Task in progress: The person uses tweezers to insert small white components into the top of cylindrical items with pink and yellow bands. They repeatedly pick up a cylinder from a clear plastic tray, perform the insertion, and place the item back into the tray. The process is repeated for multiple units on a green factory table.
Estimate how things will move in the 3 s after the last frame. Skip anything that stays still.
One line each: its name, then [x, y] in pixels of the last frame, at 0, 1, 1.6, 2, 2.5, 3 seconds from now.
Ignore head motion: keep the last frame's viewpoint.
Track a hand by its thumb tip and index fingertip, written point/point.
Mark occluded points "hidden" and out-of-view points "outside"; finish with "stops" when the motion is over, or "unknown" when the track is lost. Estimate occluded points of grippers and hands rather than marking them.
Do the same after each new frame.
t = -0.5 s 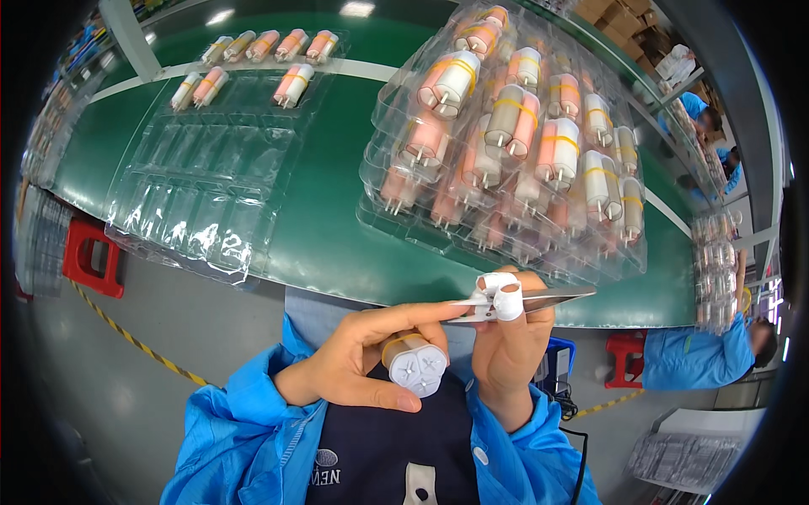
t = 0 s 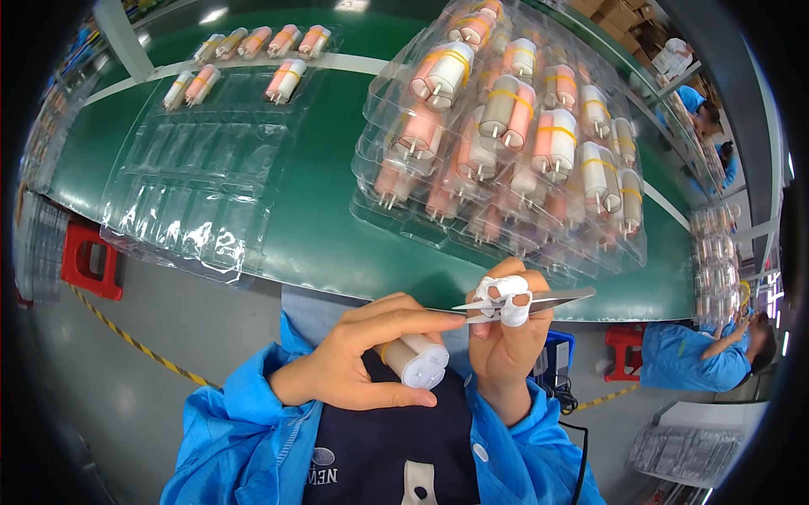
bundle of cylinders with yellow band: [413, 359] [412, 344] [404, 327] [408, 325] [407, 318] [405, 315]
metal tweezers: [532, 300] [511, 295] [508, 315] [508, 310] [528, 321] [509, 328]
left hand: [433, 401]/[459, 322] [432, 386]/[447, 295] [427, 373]/[437, 296] [427, 362]/[436, 294] [429, 354]/[436, 290] [430, 346]/[434, 286]
right hand: [514, 298]/[498, 290] [497, 297]/[485, 285] [463, 323]/[475, 303] [472, 312]/[471, 292] [482, 322]/[491, 295] [454, 331]/[464, 307]

